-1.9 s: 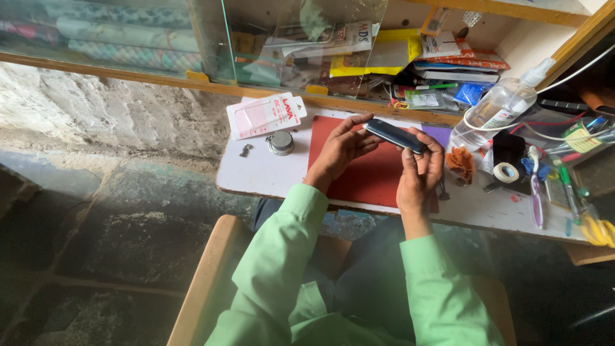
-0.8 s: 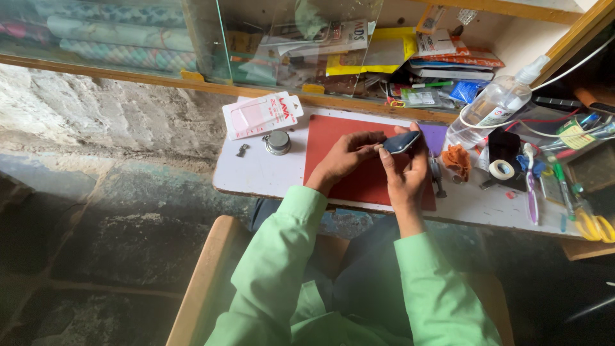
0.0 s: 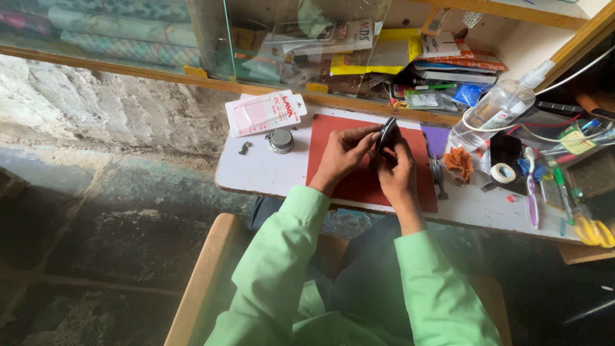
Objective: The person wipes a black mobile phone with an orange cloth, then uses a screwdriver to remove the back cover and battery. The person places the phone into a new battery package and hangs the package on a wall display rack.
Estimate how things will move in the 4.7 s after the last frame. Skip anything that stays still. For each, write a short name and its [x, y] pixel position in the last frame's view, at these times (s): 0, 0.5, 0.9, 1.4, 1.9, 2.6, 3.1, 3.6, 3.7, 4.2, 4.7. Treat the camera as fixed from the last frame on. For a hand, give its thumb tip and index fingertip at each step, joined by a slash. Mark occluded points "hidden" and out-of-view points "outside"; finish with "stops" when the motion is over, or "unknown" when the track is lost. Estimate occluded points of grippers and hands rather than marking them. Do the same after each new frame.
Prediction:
mobile phone body: [386, 134] [385, 133] [383, 131] [379, 130] [380, 130] [376, 131] [392, 137] [402, 144] [400, 145] [397, 150] [372, 142]
dark phone back cover: [384, 133] [382, 132] [381, 129] [376, 128] [377, 128] [373, 129] [375, 141] [338, 135] [335, 135] [325, 141] [325, 141]
black and silver phone battery: hidden hidden hidden hidden hidden hidden hidden [403, 141] [402, 141] [394, 150] [372, 151]
left hand: [376, 137]/[381, 128] [375, 134]/[379, 123] [374, 134]/[376, 125] [368, 133]/[371, 122] [371, 133]/[370, 120] [372, 140]/[371, 111] [381, 137]/[369, 123] [323, 121]/[323, 105] [322, 125]/[314, 103] [362, 121]/[356, 101] [353, 121]/[377, 129]
right hand: [372, 149]/[388, 124] [373, 150]/[388, 125] [372, 151]/[387, 124] [372, 154]/[389, 125] [374, 155]/[387, 125] [374, 152]/[381, 128] [390, 148]/[387, 134] [418, 144]/[407, 129] [417, 144]/[408, 129] [390, 153]/[404, 143] [381, 138]/[385, 122]

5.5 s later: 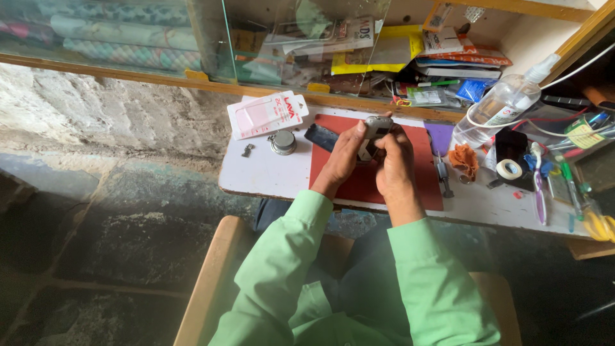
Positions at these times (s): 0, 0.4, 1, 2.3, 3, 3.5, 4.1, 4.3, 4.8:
mobile phone body: [373, 136] [378, 138] [364, 138] [375, 155] stops
black and silver phone battery: [368, 147] [366, 147] [362, 147] [373, 160] stops
small grey screwdriver: [442, 174] [442, 174] [442, 174] [424, 157] [409, 160] [419, 136] [409, 130] [420, 134] [406, 158]
left hand: [362, 123]/[384, 119] [369, 129]/[388, 121] [352, 121]/[373, 116] [366, 130]/[391, 143] [366, 131]/[391, 143] [376, 132]/[395, 150] [384, 140]/[396, 148] [378, 135]/[392, 143] [378, 134]/[392, 144]
right hand: [381, 140]/[380, 129] [383, 142]/[385, 132] [373, 151]/[378, 137] [408, 157]/[423, 149] [399, 162]/[412, 157] [402, 138]/[421, 130] [401, 127]/[417, 115] [405, 135]/[424, 117] [398, 159]/[417, 158]

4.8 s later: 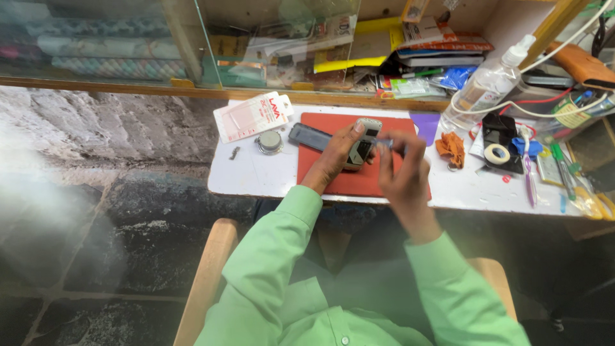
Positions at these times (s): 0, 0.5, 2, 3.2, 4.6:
mobile phone body: [361, 143] [362, 145] [357, 142] [353, 142] [288, 145]
dark phone back cover: [311, 137] [311, 137] [311, 137] [311, 137] [338, 132]
black and silver phone battery: [360, 150] [362, 152] [359, 150] [411, 151] [411, 150]
small grey screwdriver: [386, 142] [392, 117] [476, 164] [470, 173] [470, 173]
left hand: [360, 123]/[376, 131] [366, 129]/[378, 135] [358, 141]/[374, 126] [347, 120]/[363, 126] [264, 135]/[286, 122]
right hand: [380, 145]/[397, 142] [384, 116]/[402, 102] [475, 169]/[483, 171] [411, 143]/[413, 133] [340, 144]/[354, 121]

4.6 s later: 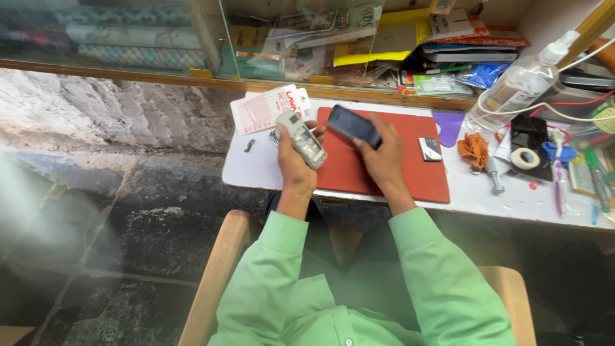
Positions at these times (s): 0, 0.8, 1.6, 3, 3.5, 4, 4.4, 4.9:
mobile phone body: [302, 139] [334, 128] [335, 127] [357, 136] [362, 139] [371, 144] [371, 146] [358, 132]
dark phone back cover: [354, 127] [338, 125] [361, 111] [364, 141] [363, 139] [370, 143] [370, 146] [359, 132]
left hand: [278, 128]/[300, 115] [336, 115]/[337, 100] [302, 111]/[336, 99] [355, 122]/[376, 124] [360, 134]/[376, 128] [383, 157]/[387, 138] [384, 159]/[385, 149] [361, 127]/[376, 126]
right hand: [355, 140]/[370, 116] [341, 147]/[354, 128] [361, 134]/[371, 118] [362, 128]/[357, 98] [364, 120]/[364, 105] [374, 93]/[382, 115] [379, 89]/[385, 122] [374, 125]/[383, 106]

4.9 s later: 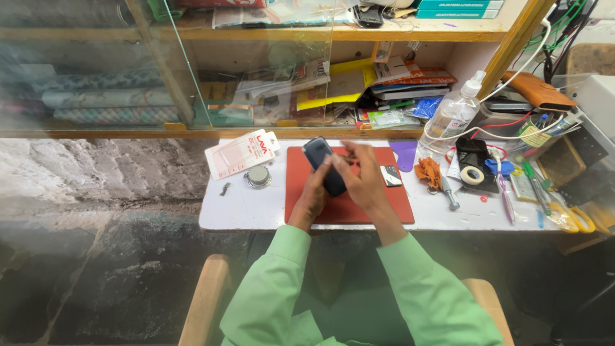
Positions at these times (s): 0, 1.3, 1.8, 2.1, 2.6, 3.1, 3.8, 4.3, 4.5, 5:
black and silver phone battery: [391, 176] [391, 176] [391, 176] [391, 176] [391, 176] [391, 176] [391, 176] [389, 180] [390, 177] [409, 175]
white LAVA package card: [242, 154] [242, 154] [242, 154] [242, 154] [242, 154] [241, 152] [260, 127] [329, 179] [328, 178] [322, 184]
clear plastic blister cover: [235, 155] [235, 155] [235, 155] [235, 155] [235, 155] [235, 153] [251, 124] [320, 177] [319, 176] [312, 179]
left hand: [326, 162]/[341, 159] [357, 171]/[352, 186] [358, 170]/[352, 186] [358, 170]/[351, 185] [330, 172]/[327, 177] [233, 159]/[199, 141] [235, 143]/[220, 134] [328, 190]/[300, 169] [327, 192]/[303, 175] [315, 189]/[287, 175]

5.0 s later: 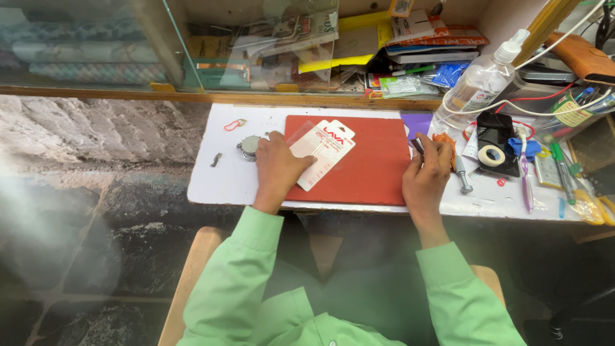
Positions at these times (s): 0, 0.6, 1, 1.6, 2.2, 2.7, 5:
black and silver phone battery: [418, 147] [427, 143] [425, 146] [409, 139] [361, 144] [352, 146] [346, 134]
white LAVA package card: [322, 153] [288, 110] [325, 152] [329, 160] stops
clear plastic blister cover: [310, 147] [263, 101] [306, 136] [360, 138] [356, 143] [351, 141] [347, 132]
left hand: [312, 159]/[282, 142] [269, 131]/[239, 109] [305, 154]/[285, 129] [341, 140]/[343, 133] [342, 142]/[340, 134] [348, 151]/[345, 143] [341, 144]/[335, 134]
right hand: [417, 155]/[419, 135] [425, 148]/[426, 131] [425, 151]/[425, 132] [418, 141]/[423, 127] [393, 145]/[371, 130] [360, 140]/[371, 119] unknown

